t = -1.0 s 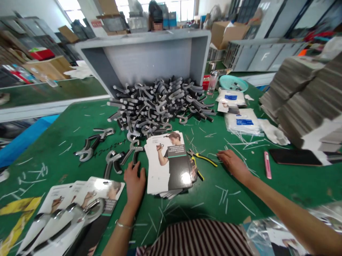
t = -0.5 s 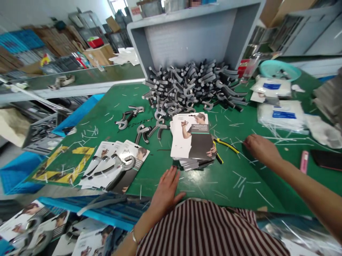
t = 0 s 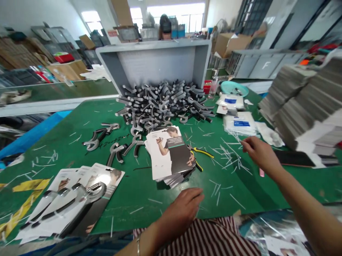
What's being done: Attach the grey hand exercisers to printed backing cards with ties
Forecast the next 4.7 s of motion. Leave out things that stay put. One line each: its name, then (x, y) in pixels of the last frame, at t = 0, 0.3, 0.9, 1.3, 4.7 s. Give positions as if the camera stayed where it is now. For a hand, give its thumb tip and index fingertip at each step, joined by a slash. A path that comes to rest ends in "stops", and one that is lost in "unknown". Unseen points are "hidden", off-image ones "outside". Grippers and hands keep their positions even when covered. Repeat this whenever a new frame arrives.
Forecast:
printed backing card: (170, 152) (170, 152) (170, 152) (170, 152) (148, 161)
left hand: (199, 211)/(207, 200) (220, 169)/(217, 158) (203, 183)/(211, 175) (162, 164)/(167, 153) unknown
right hand: (240, 145)/(242, 146) (228, 152)/(228, 154) (206, 170)/(205, 172) (216, 153)/(215, 156) (138, 154)/(138, 155)

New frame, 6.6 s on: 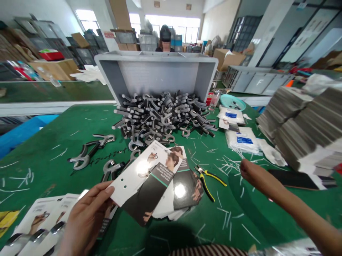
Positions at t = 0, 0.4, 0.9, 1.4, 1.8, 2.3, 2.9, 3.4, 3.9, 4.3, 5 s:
printed backing card: (145, 182) (170, 184) (168, 186) (169, 186) (169, 186) (169, 186) (169, 187) (164, 189) (172, 179) (177, 183) (177, 183)
grey hand exerciser: hidden hidden hidden hidden hidden hidden hidden (174, 134) (183, 133) (192, 126) (169, 175)
white zip tie: hidden (173, 143) (146, 159) (139, 171) (137, 171) (138, 173) (136, 176) (131, 173) (159, 196) (163, 198) hidden
left hand: (117, 190)/(116, 183) (133, 178)/(138, 176) (129, 181)/(132, 178) (143, 180)/(139, 173) (140, 202)/(141, 201) (142, 192)/(144, 184) (144, 187)/(143, 178) (131, 175)/(134, 171) (148, 196)/(145, 186) (135, 188)/(130, 175) (159, 177)/(160, 164)

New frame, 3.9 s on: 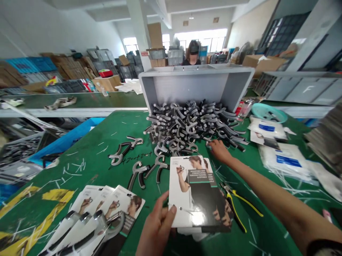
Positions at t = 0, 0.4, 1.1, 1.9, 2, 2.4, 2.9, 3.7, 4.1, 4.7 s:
printed backing card: (197, 192) (202, 198) (202, 198) (202, 198) (202, 198) (202, 198) (202, 198) (202, 198) (198, 196) (195, 199)
grey hand exerciser: (211, 144) (223, 138) (201, 191) (203, 199) (203, 198) (202, 199) (202, 198) (202, 199) (199, 191) (197, 204)
left hand: (176, 207)/(171, 194) (165, 195)/(160, 180) (187, 189)/(189, 175) (196, 183)/(198, 182) (196, 183)/(198, 183) (195, 181)/(196, 181) (195, 183)/(198, 182) (197, 188)/(200, 186) (207, 203)/(209, 205) (200, 226)/(191, 203)
right hand: (209, 148)/(208, 145) (223, 134)/(221, 138) (211, 193)/(202, 176) (198, 183)/(200, 187) (199, 187)/(200, 191) (199, 190)/(200, 194) (198, 190)/(199, 194) (200, 188)/(200, 191) (200, 184)/(197, 183) (204, 200)/(201, 200)

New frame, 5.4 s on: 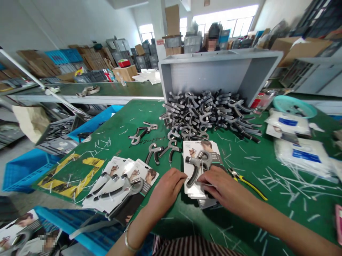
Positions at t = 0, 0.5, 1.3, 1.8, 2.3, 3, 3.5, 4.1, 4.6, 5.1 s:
printed backing card: (203, 169) (203, 169) (203, 169) (203, 169) (203, 169) (206, 168) (209, 170) (190, 161) (202, 166) (201, 165)
grey hand exerciser: (199, 168) (200, 168) (203, 167) (202, 167) (202, 167) (204, 165) (205, 167) (188, 163) (200, 169) (200, 168)
yellow-handled cutting pliers: (245, 183) (245, 183) (245, 183) (245, 183) (245, 183) (245, 183) (245, 183) (257, 184) (229, 194) (221, 184)
white zip tie: (196, 183) (197, 174) (198, 178) (198, 178) (197, 177) (198, 176) (203, 167) (189, 166) (202, 170) (202, 169)
left hand: (183, 180)/(187, 179) (194, 176)/(196, 174) (196, 179)/(198, 178) (195, 178)/(196, 177) (194, 177)/(196, 180) (195, 188)/(195, 170) (189, 176)/(183, 162) (184, 169)/(178, 158) (194, 175)/(188, 158) (195, 172)/(190, 159)
right hand: (204, 185)/(201, 188) (202, 177)/(201, 178) (203, 179)/(203, 181) (204, 179)/(204, 183) (201, 177)/(201, 179) (201, 184)/(201, 186) (242, 186)/(246, 176) (267, 199)/(246, 183) (238, 209)/(220, 203) (221, 197)/(219, 197)

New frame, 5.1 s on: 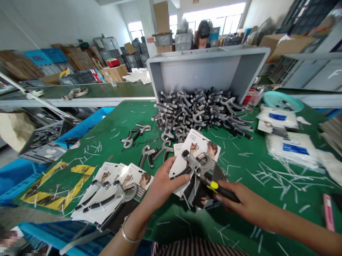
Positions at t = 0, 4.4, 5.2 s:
yellow-handled cutting pliers: (215, 187) hidden (237, 173)
right hand: (216, 199)/(214, 199) outside (258, 217)/(246, 206)

